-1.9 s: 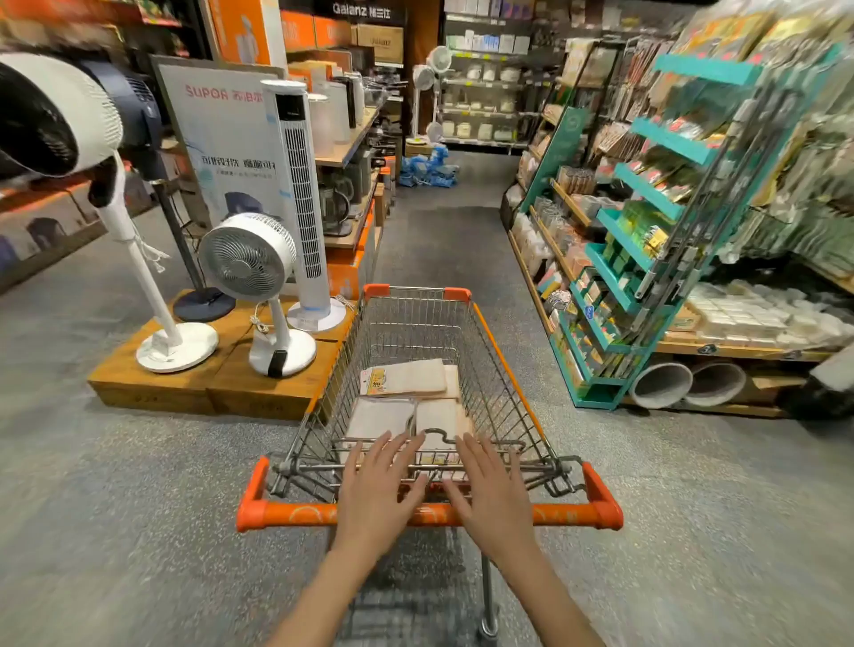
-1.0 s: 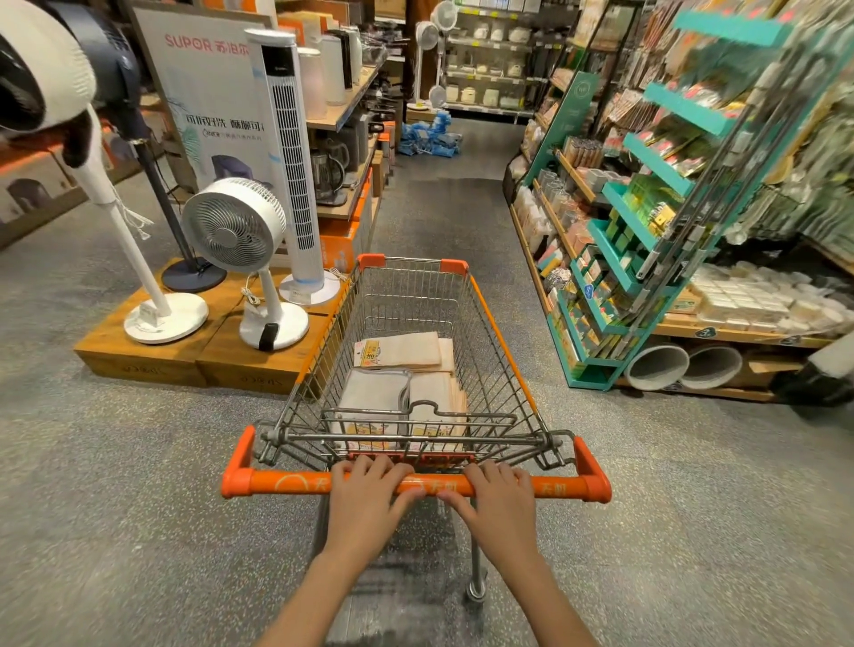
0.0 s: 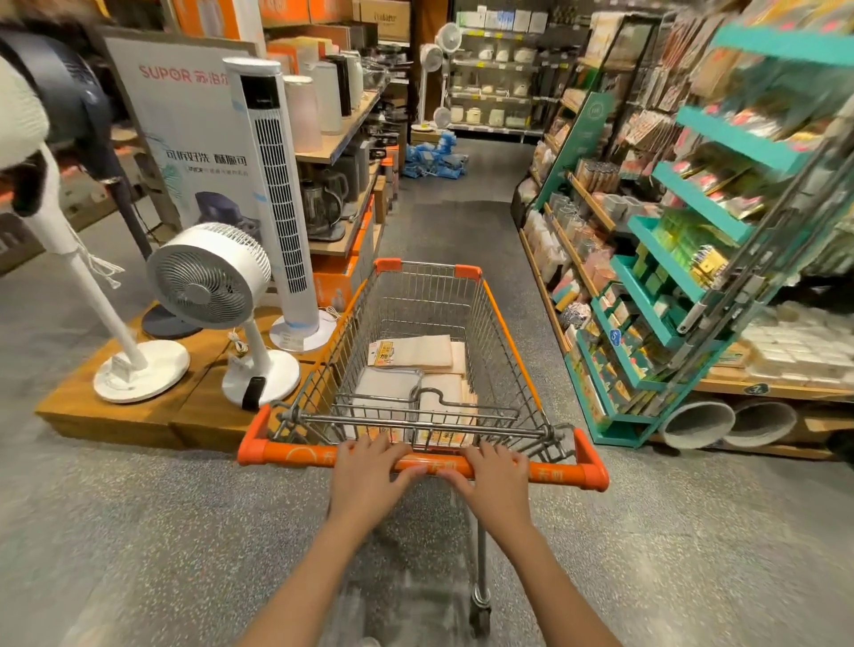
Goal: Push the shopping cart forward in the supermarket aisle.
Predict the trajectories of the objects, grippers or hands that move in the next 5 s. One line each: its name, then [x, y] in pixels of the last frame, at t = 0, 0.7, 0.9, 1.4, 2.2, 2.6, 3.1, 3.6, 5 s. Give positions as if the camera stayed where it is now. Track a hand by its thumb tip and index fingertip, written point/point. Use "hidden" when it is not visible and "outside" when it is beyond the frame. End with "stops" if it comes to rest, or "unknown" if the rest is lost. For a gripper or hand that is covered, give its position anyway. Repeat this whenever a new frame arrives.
orange-handled wire shopping cart: [424, 376] [417, 287] [421, 269] [428, 237] [430, 198] [431, 187] [434, 176] [436, 169] [434, 152]
left hand: [426, 460]/[412, 441] [421, 326]/[411, 324] [425, 291]/[416, 295] [432, 247]/[424, 250] [433, 191]/[426, 201] [433, 175]/[426, 186] [438, 157]/[431, 169] [439, 147]/[433, 159] [439, 121]/[434, 134]
right hand: [447, 468]/[460, 445] [431, 317]/[445, 326] [431, 297]/[447, 307] [439, 250]/[450, 255] [439, 194]/[447, 204] [437, 176]/[446, 188] [441, 156]/[447, 173] [445, 144]/[449, 161] [441, 126]/[446, 136]

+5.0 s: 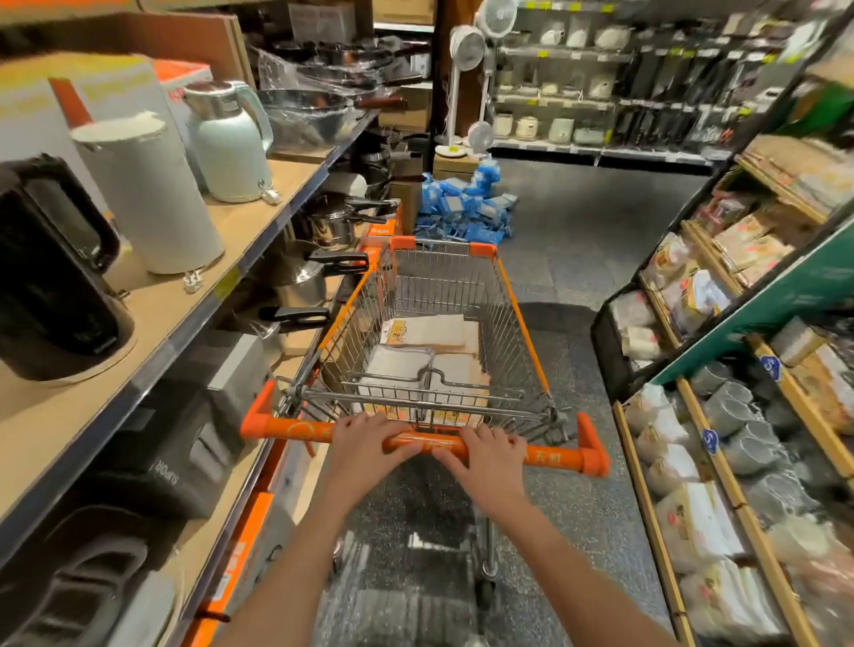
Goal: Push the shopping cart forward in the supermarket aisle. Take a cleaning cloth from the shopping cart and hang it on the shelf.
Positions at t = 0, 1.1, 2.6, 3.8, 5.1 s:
orange-handled wire shopping cart: [435, 355] [433, 294] stops
white cleaning cloth pack with yellow label: [424, 331] [424, 331] [424, 331] [424, 331] [436, 317]
left hand: [424, 438]/[413, 424] [488, 330]/[482, 305] [539, 317]/[523, 309] [437, 271]/[421, 290] [430, 311]/[408, 317]
right hand: [436, 443]/[458, 431] [495, 340]/[496, 325] [545, 324]/[525, 315] [435, 269]/[423, 268] [418, 304]/[404, 298]

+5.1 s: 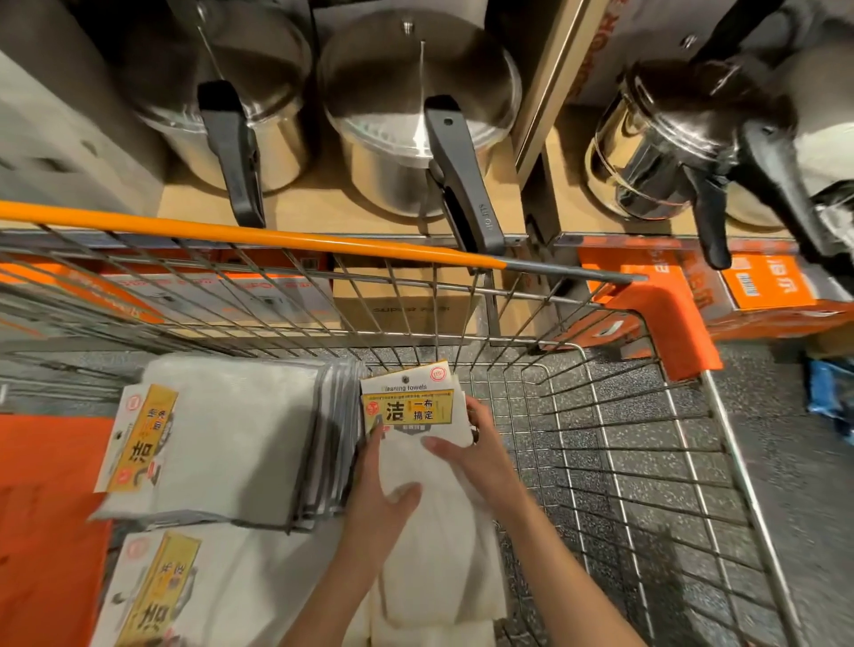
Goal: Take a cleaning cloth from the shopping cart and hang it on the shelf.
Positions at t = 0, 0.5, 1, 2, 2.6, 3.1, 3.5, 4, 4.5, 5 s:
white cleaning cloth pack with yellow label: [435, 500] [430, 503] [467, 552] hidden hidden hidden hidden hidden hidden hidden
left hand: [416, 486]/[384, 424] [416, 485]/[383, 420] [463, 535]/[396, 406] unknown
right hand: [424, 447]/[449, 401] [417, 455]/[436, 419] [462, 457]/[471, 414] unknown

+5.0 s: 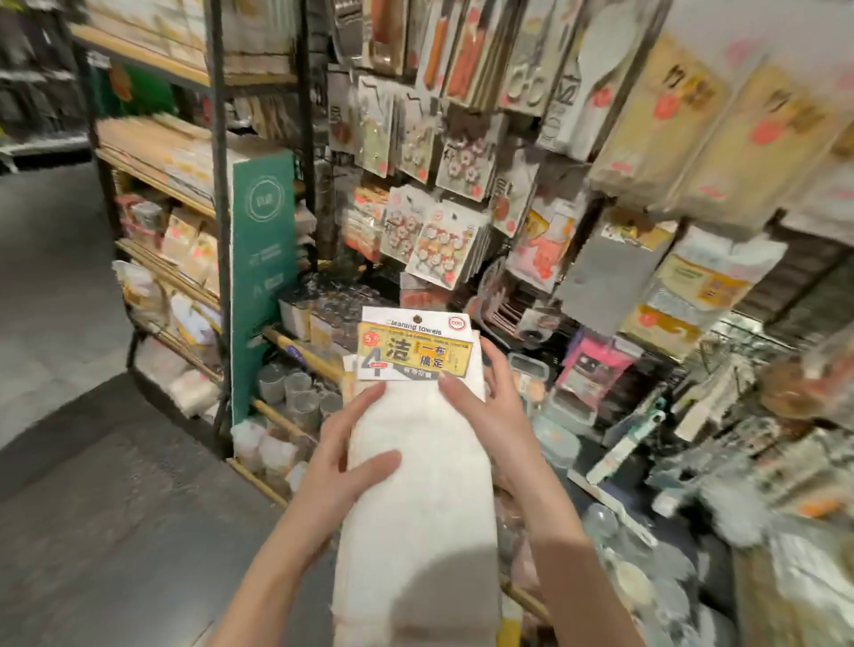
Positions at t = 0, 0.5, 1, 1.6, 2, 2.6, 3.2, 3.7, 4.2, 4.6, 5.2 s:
white cleaning cloth pack with yellow label: [419, 474] [800, 610] [826, 547] [776, 422] [823, 423] [767, 451] [714, 435] [701, 428] [701, 429] [694, 421] [680, 399]
white cleaning cloth pack with yellow label: hidden hidden hidden [734, 378] [778, 397] [732, 398] [707, 375] [704, 374] [695, 380] [694, 379] [703, 377]
left hand: [403, 459]/[381, 384] [764, 576]/[704, 457] [799, 520]/[747, 417] [767, 405]/[731, 350] [790, 372]/[763, 355] [707, 365]/[706, 332] [670, 356]/[691, 322] [670, 363]/[684, 329] [671, 365]/[663, 334] [673, 364]/[660, 334] [672, 367]/[677, 334]
right hand: [439, 377]/[471, 331] [768, 491]/[810, 430] [816, 456]/outside [793, 387]/[842, 368] [832, 379]/outside [797, 418]/[825, 402] [732, 402]/[749, 383] [717, 403]/[736, 390] [715, 405]/[738, 394] [707, 399]/[725, 383] [701, 396]/[714, 378]

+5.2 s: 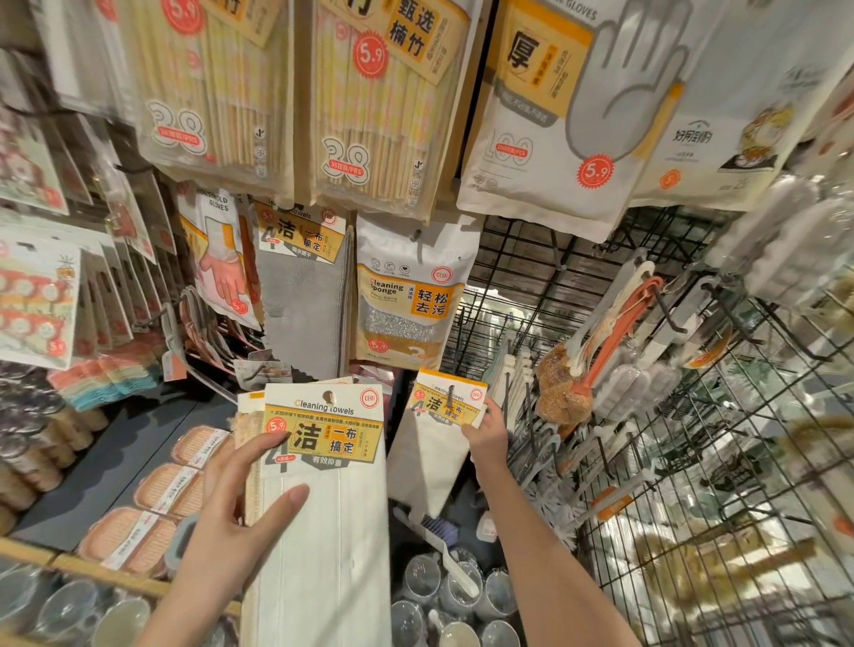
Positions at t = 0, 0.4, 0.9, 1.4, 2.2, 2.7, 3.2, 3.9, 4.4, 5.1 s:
white cleaning cloth pack with yellow label: [434, 447] [433, 429] [445, 408] [445, 408] [445, 408] [445, 408] hidden hidden hidden hidden
white cleaning cloth pack with yellow label: [324, 527] [281, 629] outside outside [414, 545] [428, 492] [434, 451] [437, 438] stops
white cleaning cloth pack with yellow label: hidden hidden hidden [187, 583] [280, 543] [300, 514] [307, 509] [317, 559] [317, 587] [408, 549]
white cleaning cloth pack with yellow label: hidden hidden hidden hidden hidden hidden hidden hidden [259, 545] [301, 536]
left hand: [311, 490]/[296, 438] [334, 501]/[307, 453] [300, 543]/[276, 452] [292, 535]/[262, 454] [287, 484]/[263, 420] [286, 479]/[268, 412] [295, 477]/[266, 405] [322, 501]/[277, 420] [318, 510]/[266, 433] [273, 483]/[250, 428]
right hand: [460, 432]/[475, 400] [435, 428]/[450, 403] [355, 476]/[375, 426] [379, 467]/[402, 415] [466, 452]/[480, 419] [468, 433]/[476, 400] [465, 408]/[481, 383] [394, 414]/[387, 397] [369, 448]/[387, 407] [455, 456]/[476, 416]

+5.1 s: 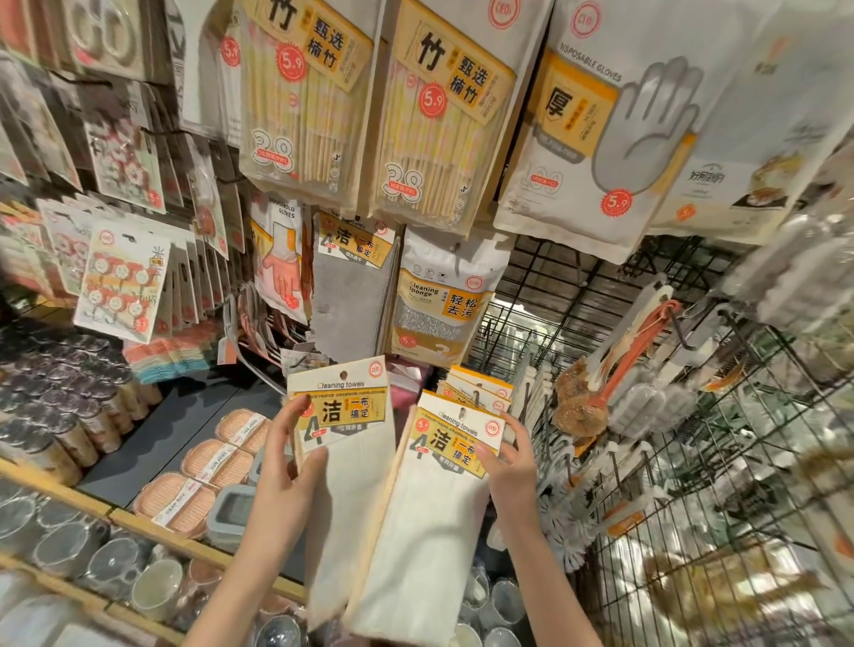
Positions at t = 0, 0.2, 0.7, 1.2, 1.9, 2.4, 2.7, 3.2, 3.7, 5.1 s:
white cleaning cloth pack with yellow label: [430, 518] [441, 505] [452, 485] [460, 462] [458, 422] [482, 391] [482, 391] [482, 391] [482, 391] hidden
white cleaning cloth pack with yellow label: [343, 491] [335, 486] [339, 485] [344, 478] [356, 482] [375, 487] [380, 494] [436, 502] [448, 489] [463, 452]
left hand: [322, 446]/[310, 396] [313, 444]/[300, 395] [310, 443]/[296, 393] [317, 439]/[304, 391] [327, 440]/[317, 392] [346, 439]/[337, 392] [355, 444]/[348, 396] [363, 452]/[371, 421] [355, 447]/[368, 428] [324, 442]/[338, 431]
right hand: [475, 447]/[496, 414] [488, 444]/[509, 416] [489, 437]/[506, 410] [493, 418]/[502, 396] [488, 414]/[504, 390] [408, 412]/[418, 365] [415, 418]/[431, 370] [487, 448]/[496, 415] [491, 443]/[493, 411] [501, 427]/[503, 395]

